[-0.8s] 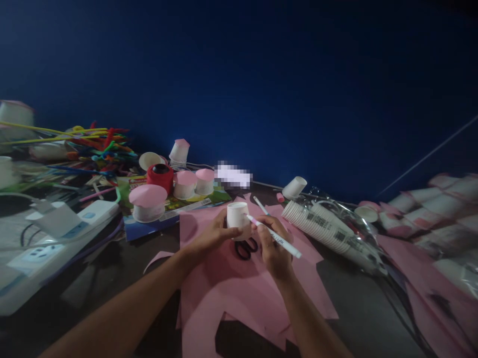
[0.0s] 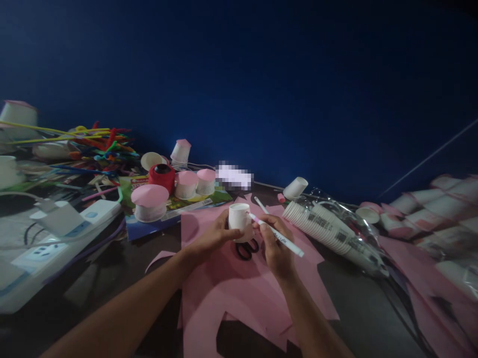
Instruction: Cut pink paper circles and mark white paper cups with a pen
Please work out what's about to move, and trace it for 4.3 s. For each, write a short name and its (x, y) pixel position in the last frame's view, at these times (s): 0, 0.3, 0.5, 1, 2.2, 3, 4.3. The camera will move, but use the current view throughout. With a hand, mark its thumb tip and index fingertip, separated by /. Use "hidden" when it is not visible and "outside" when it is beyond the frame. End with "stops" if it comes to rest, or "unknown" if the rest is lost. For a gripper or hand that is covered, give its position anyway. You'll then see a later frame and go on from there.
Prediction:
white marker with pink band: (277, 235) (286, 230) (275, 240) (278, 241) (272, 237) (282, 237) (284, 230)
left hand: (245, 232)/(246, 210) (242, 229)/(250, 210) (238, 223)/(246, 205) (242, 228)/(250, 210) (241, 228)/(248, 211) (239, 227)/(246, 208) (236, 223)/(248, 209)
right hand: (263, 225)/(258, 221) (276, 219)/(270, 207) (260, 226)/(256, 214) (266, 228)/(261, 220) (257, 230)/(253, 223) (267, 228)/(261, 226) (271, 221)/(266, 218)

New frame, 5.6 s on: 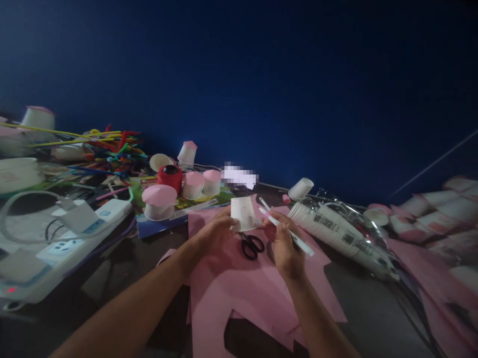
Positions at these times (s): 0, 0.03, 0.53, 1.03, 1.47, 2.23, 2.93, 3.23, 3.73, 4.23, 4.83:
white paper cup: (243, 213) (244, 213) (231, 200) (235, 207) (235, 207) (229, 207) stops
white marker with pink band: (288, 232) (288, 232) (283, 228) (287, 227) (291, 225) (301, 226) (291, 221) (279, 223) (278, 225) (292, 214) (291, 217)
left hand: (239, 222)/(249, 205) (239, 222)/(249, 205) (226, 206)/(232, 194) (234, 213)/(236, 204) (230, 219)/(224, 199) (245, 212)/(250, 208) (249, 219)/(248, 224) (252, 219)/(249, 226) (250, 217)/(245, 230) (245, 214)/(252, 219) (238, 216)/(224, 193)

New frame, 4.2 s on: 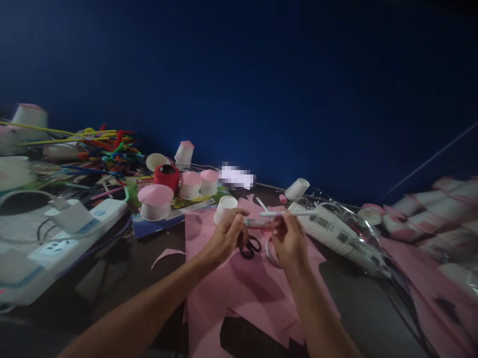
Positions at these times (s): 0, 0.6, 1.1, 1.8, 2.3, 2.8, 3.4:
white marker with pink band: (288, 214) (288, 217) (270, 196) (270, 200) stops
white marker with teal band: (263, 206) (263, 206) (263, 206) (267, 211) (268, 215) (268, 219) (276, 216)
left hand: (242, 214)/(249, 219) (235, 216)/(221, 193) (232, 220)/(223, 197) (230, 212)/(233, 219) (251, 228)/(250, 233) (252, 224)/(255, 243) (257, 230)/(251, 239)
right hand: (284, 212)/(279, 217) (283, 210)/(283, 219) (267, 203)/(268, 202) (271, 201)/(273, 213) (260, 214)/(258, 219) unknown

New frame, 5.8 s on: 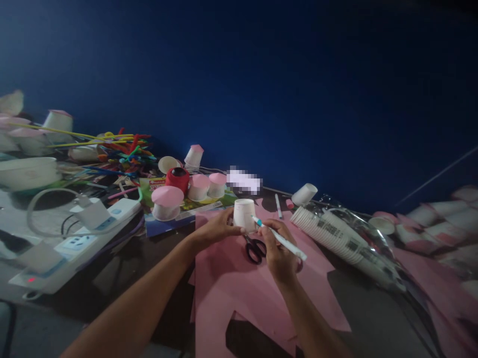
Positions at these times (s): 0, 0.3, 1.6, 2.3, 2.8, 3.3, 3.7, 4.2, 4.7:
white marker with teal band: (280, 239) (278, 238) (281, 235) (282, 233) (286, 232) (281, 235) (286, 231) (288, 232) (290, 231)
right hand: (265, 227)/(263, 224) (265, 228)/(261, 224) (268, 225)/(265, 223) (271, 223)/(267, 221) (273, 224)/(269, 221) (269, 226)/(265, 226) (274, 222)/(271, 220) (275, 222)/(272, 221) (278, 223)/(274, 220)

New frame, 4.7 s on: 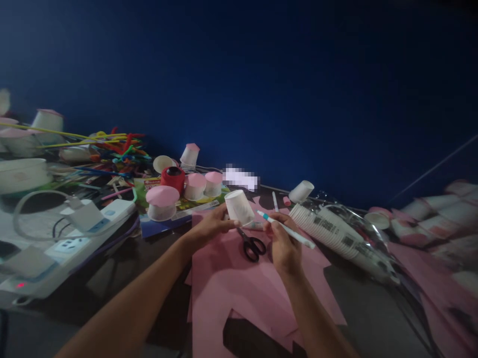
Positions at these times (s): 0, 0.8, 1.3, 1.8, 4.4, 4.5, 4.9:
right hand: (274, 221)/(270, 219) (267, 224)/(261, 224) (270, 223)/(264, 221) (266, 225)/(260, 224) (272, 222)/(267, 225) unknown

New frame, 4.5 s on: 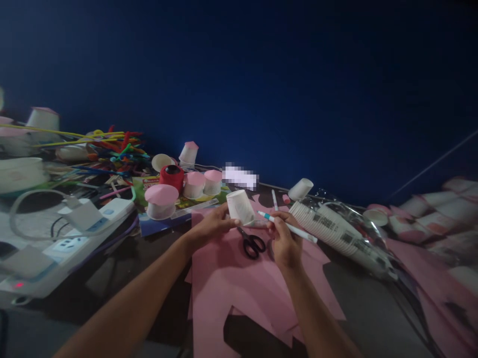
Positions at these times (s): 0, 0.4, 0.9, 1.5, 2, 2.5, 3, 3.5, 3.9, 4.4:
white marker with teal band: (286, 228) (288, 228) (288, 227) (285, 227) (285, 226) (283, 226) (279, 227) (280, 226) (276, 229) (275, 226)
left hand: (243, 222)/(246, 210) (244, 228)/(250, 213) (244, 229)/(251, 215) (244, 228)/(250, 215) (244, 227)/(249, 214) (241, 223)/(244, 208) (245, 227)/(247, 213) (241, 219)/(242, 208) (244, 225)/(245, 209) (240, 218)/(237, 203)

